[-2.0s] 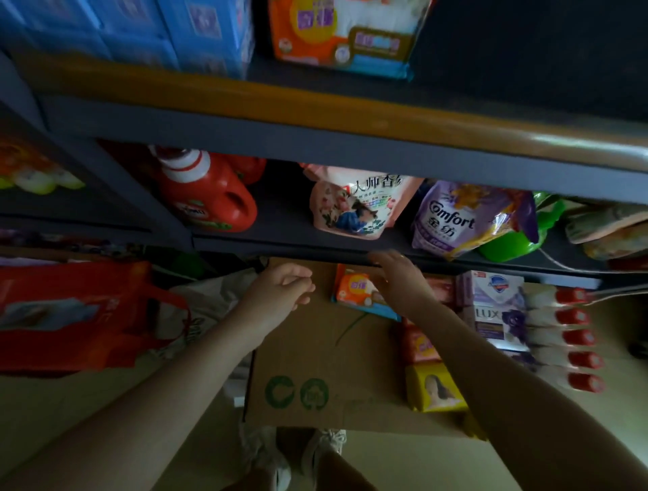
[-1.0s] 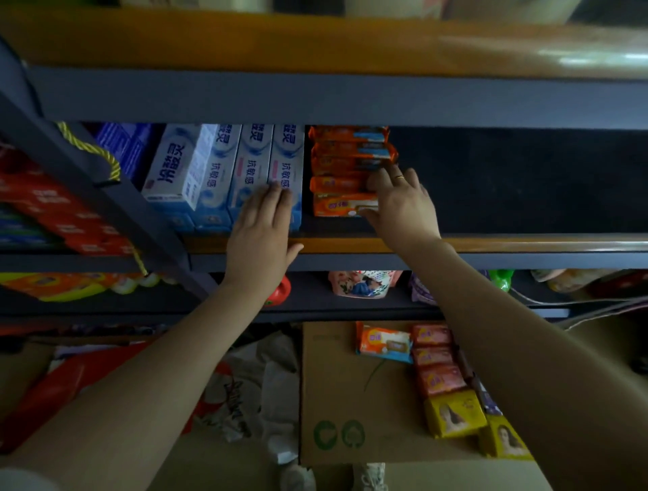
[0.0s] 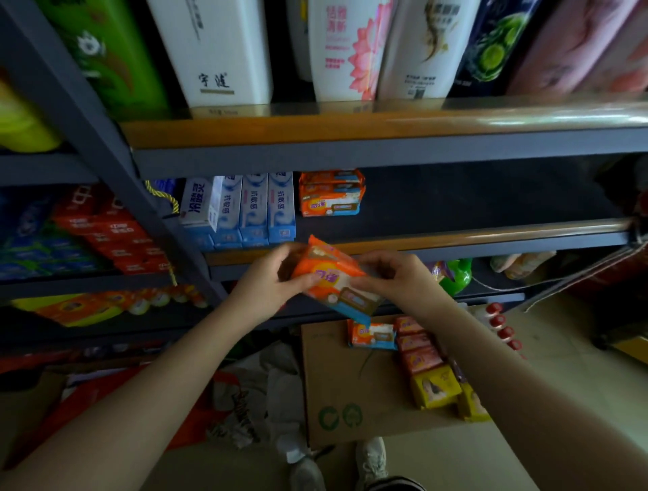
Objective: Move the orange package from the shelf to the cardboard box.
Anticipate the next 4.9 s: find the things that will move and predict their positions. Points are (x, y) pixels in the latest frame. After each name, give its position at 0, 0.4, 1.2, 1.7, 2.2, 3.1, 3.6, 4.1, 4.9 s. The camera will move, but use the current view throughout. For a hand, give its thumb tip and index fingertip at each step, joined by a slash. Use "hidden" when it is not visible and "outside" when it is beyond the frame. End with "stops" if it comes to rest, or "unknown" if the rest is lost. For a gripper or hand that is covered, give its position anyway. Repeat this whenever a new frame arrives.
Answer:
orange and blue soap package: (337, 281) (354, 308) (391, 335) (368, 330) (373, 327) stops
orange and blue soap package: (330, 202) (330, 202) (330, 202) (330, 202) (330, 202) (324, 210) (339, 262) (371, 307) (408, 310)
left hand: (320, 273)/(315, 247) (324, 303)/(333, 308) (381, 324)/(372, 327) (340, 318)/(345, 318) (320, 285)/(326, 280) (300, 263)/(285, 219) (337, 270)/(319, 247) (335, 288)/(340, 304) (410, 344)/(388, 276)
right hand: (350, 278)/(352, 260) (386, 294)/(375, 289) (399, 365)/(391, 317) (373, 342)/(372, 312) (359, 313)/(362, 292) (341, 213)/(335, 190) (353, 273)/(350, 252) (378, 265)/(375, 276) (421, 320)/(431, 293)

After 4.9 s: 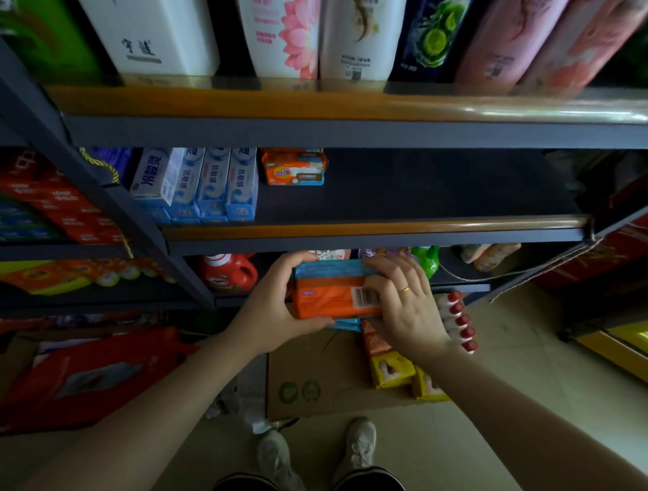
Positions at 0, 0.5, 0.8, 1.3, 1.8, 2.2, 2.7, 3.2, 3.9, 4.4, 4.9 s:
orange and blue soap package: (337, 290) (339, 333) (330, 341) (329, 341) (335, 342) (335, 342) (335, 342) (335, 342) (335, 342) (335, 342) hidden
orange and blue soap package: (295, 171) (295, 171) (295, 171) (295, 171) (295, 171) (287, 174) (289, 181) (287, 235) (299, 293) (335, 302) (337, 345)
left hand: (336, 322)/(319, 256) (328, 332)/(325, 335) (309, 334)/(302, 333) (282, 313)/(287, 310) (270, 240)/(247, 183) (260, 244)/(245, 188) (262, 244)/(244, 189) (282, 244)/(269, 217) (283, 277)/(293, 303) (316, 298)/(319, 290) (330, 340)/(324, 341)
right hand: (354, 301)/(366, 276) (342, 345)/(344, 306) (336, 357)/(340, 322) (339, 345)/(337, 324) (324, 222)/(321, 219) (308, 184)/(295, 150) (314, 184)/(308, 166) (307, 248)/(301, 225) (324, 255)/(313, 271) (360, 292)/(351, 278) (344, 371)/(344, 322)

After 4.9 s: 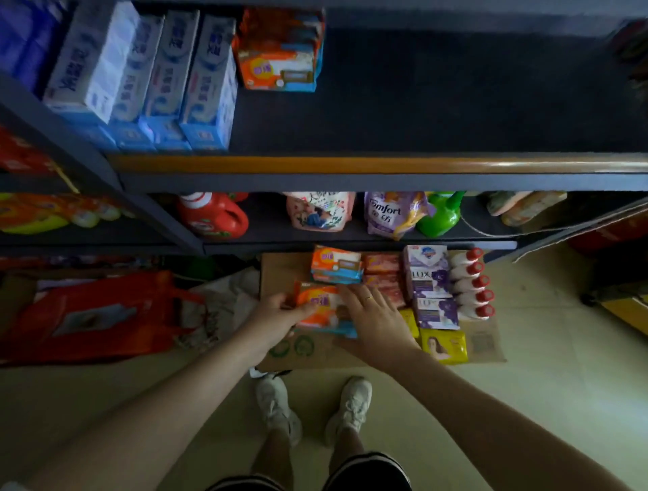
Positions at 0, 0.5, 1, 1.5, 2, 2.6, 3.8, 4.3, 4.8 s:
orange and blue soap package: (278, 70) (278, 70) (278, 70) (266, 69) (270, 83) (249, 161) (319, 282) (322, 290) (326, 285)
left hand: (318, 301)/(312, 302) (281, 279)/(283, 273) (257, 202)/(256, 176) (243, 162)/(217, 76) (225, 177)/(210, 105) (235, 165)/(224, 112) (298, 261)/(299, 275) (310, 276)/(303, 267) (266, 243)/(272, 237)
right hand: (333, 337)/(337, 281) (334, 308)/(338, 280) (314, 224)/(308, 208) (286, 88)/(281, 43) (305, 86)/(292, 48) (268, 192)/(273, 158) (343, 247)/(348, 254) (324, 308)/(325, 265) (327, 295)/(328, 264)

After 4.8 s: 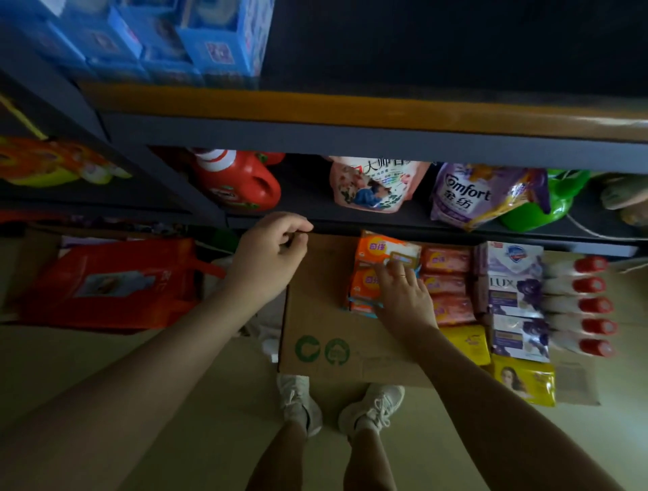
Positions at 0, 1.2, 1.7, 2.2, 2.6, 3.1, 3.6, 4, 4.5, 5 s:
orange and blue soap package: hidden outside (327, 8) (379, 165) (403, 265) (395, 308) (378, 358) (393, 350) (367, 339) (379, 336)
left hand: (303, 232)/(312, 223) (276, 123)/outside (294, 88)/outside (351, 178)/(343, 103) (375, 232)/(371, 221) (375, 307)/(385, 350) (348, 327)/(355, 361) (349, 312)/(362, 331) (325, 331)/(332, 333) (312, 268)/(327, 263)
right hand: (373, 300)/(377, 260) outside (346, 25)/outside (400, 196)/(420, 141) (496, 213)/(464, 219) (455, 266)/(437, 281) (383, 374)/(385, 361) (395, 369)/(395, 352) (388, 379)/(392, 334) (391, 278)/(387, 259)

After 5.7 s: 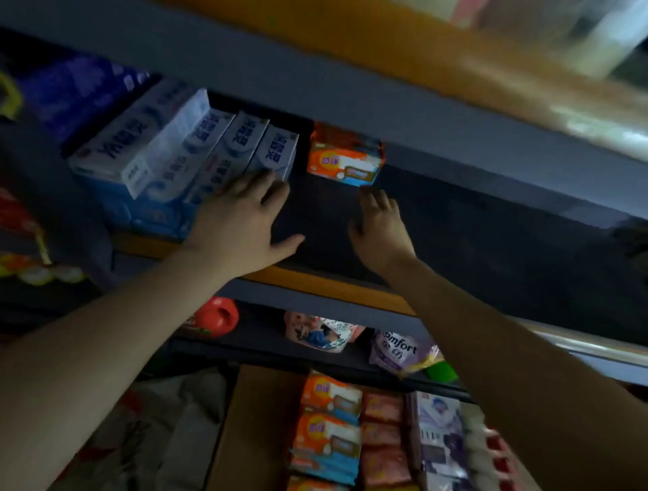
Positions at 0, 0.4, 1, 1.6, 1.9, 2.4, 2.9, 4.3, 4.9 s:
orange and blue soap package: (344, 164) (336, 165) (323, 231) (340, 378) (381, 434) (373, 478) outside outside outside
left hand: (301, 233)/(278, 186) (293, 229)/(279, 185) (296, 257)/(281, 179) (325, 409)/(326, 343) (359, 414)/(357, 379) (345, 468)/outside outside/(341, 481) (289, 291)/(292, 243) (302, 235)/(280, 205)
right hand: (353, 218)/(357, 185) (349, 186)/(363, 143) (358, 242)/(358, 217) (361, 406)/(384, 367) (443, 475)/(451, 430) (452, 460)/(430, 479) outside/(386, 473) (357, 327)/(354, 305) (352, 179)/(365, 136)

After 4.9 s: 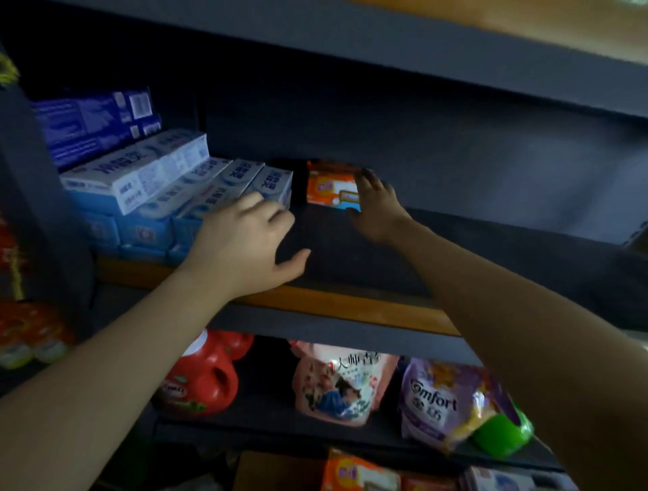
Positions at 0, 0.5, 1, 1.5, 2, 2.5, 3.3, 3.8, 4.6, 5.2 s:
orange and blue soap package: (335, 188) (331, 202) (356, 235) (398, 425) outside outside outside outside hidden hidden
orange and blue soap package: hidden (348, 181) (348, 181) (348, 181) (348, 181) (348, 181) (348, 181) (348, 181) (348, 181) (337, 196)
left hand: (303, 247)/(278, 225) (299, 243)/(278, 226) (338, 261)/(310, 198) (357, 414)/(348, 336) (350, 475)/(367, 474) outside outside outside/(302, 484) (309, 248)/(291, 225) (300, 240)/(289, 232)
right hand: (350, 209)/(357, 169) (367, 205)/(359, 179) (377, 259)/(390, 228) (443, 421)/(421, 384) (512, 489)/(490, 481) outside outside outside (357, 222)/(369, 198) (367, 197)/(366, 179)

